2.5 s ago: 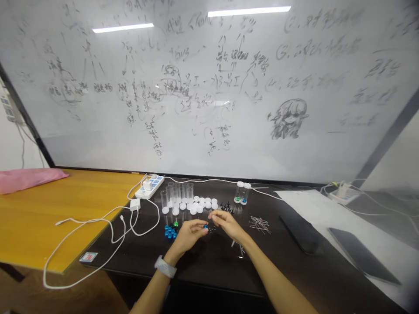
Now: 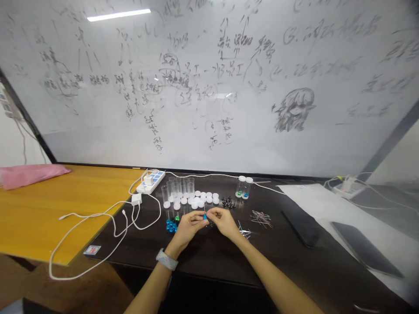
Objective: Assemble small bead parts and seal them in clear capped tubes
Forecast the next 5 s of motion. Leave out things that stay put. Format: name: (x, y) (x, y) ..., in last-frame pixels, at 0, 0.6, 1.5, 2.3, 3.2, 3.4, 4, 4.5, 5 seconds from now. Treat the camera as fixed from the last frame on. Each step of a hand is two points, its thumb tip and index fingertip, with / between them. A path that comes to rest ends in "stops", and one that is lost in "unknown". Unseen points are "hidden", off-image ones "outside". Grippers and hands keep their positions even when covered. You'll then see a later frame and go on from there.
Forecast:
right hand: (206, 213)/(206, 216) (208, 212)/(206, 219) (206, 214)/(206, 217) (207, 216)/(206, 219) (206, 216)/(206, 219) (207, 217)/(207, 220) (207, 218)/(205, 221) (208, 216)/(204, 218) (238, 216)/(238, 218)

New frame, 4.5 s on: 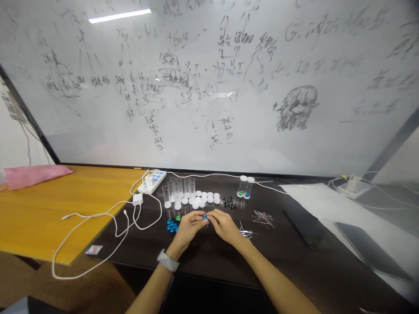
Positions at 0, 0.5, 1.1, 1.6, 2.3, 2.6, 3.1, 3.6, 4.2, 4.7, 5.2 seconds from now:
thin metal rod: hidden (241, 223) (229, 217) (217, 210) (209, 214) (209, 215) hidden hidden hidden hidden hidden
right hand: (209, 216)/(204, 218) (239, 216)/(239, 218) (231, 213)/(232, 215) (214, 212)/(213, 210) (210, 214)/(208, 213) (209, 215)/(206, 215) (208, 216)/(209, 218) (209, 219)/(208, 220) stops

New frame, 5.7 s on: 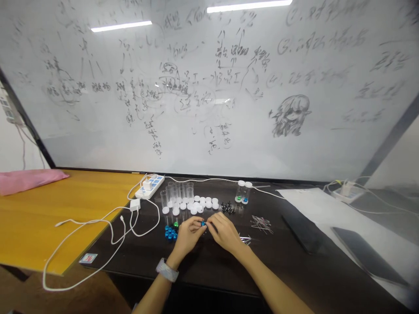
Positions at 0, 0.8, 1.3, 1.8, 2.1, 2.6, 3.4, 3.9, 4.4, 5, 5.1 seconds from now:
thin metal rod: hidden hidden hidden hidden hidden hidden hidden (206, 223) (207, 218) (221, 226) (221, 226)
right hand: (209, 223)/(208, 226) (209, 223)/(208, 226) (209, 222)/(209, 227) (208, 223)/(207, 225) (207, 227)/(204, 225) (210, 225)/(206, 224) (210, 224)/(206, 227) (211, 220)/(211, 232) (213, 219)/(212, 226) (236, 212)/(234, 210) (236, 212)/(235, 207)

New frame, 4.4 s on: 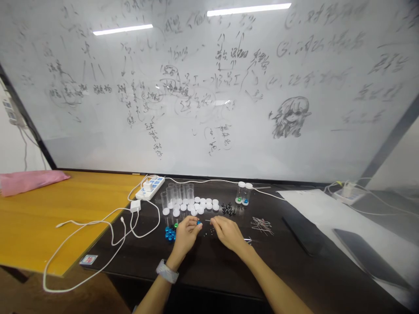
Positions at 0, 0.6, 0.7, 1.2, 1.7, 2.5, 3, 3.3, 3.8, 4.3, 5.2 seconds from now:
thin metal rod: (208, 220) (221, 227) (221, 227) (221, 227) hidden hidden hidden hidden hidden hidden hidden
small black fitting: hidden hidden (235, 214) (224, 209) (206, 222) (206, 223) (206, 223) (206, 222) (204, 221) (206, 224) (205, 225)
right hand: (214, 220)/(213, 227) (236, 213)/(235, 211) (236, 214)/(235, 209) (225, 209)/(226, 214) (207, 226)/(209, 225) (207, 225)/(207, 224) (206, 227)/(207, 224) (207, 223)/(209, 221) (206, 225)/(205, 220) (210, 217)/(209, 234) (208, 220)/(208, 239)

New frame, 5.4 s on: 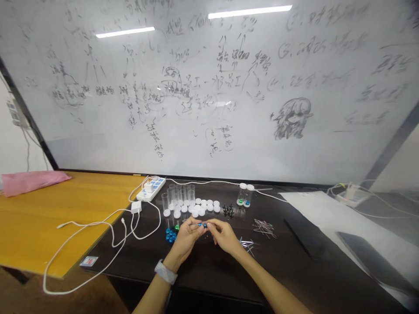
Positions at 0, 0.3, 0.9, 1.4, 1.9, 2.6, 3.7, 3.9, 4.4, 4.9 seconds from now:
right hand: (208, 223)/(205, 227) (208, 226)/(207, 221) (208, 227)/(209, 226) (210, 224)/(211, 238) (213, 223)/(213, 234) (212, 226)/(212, 231) (212, 227)/(210, 226) (212, 228)/(210, 225) (213, 227)/(211, 228) (211, 230)/(209, 224)

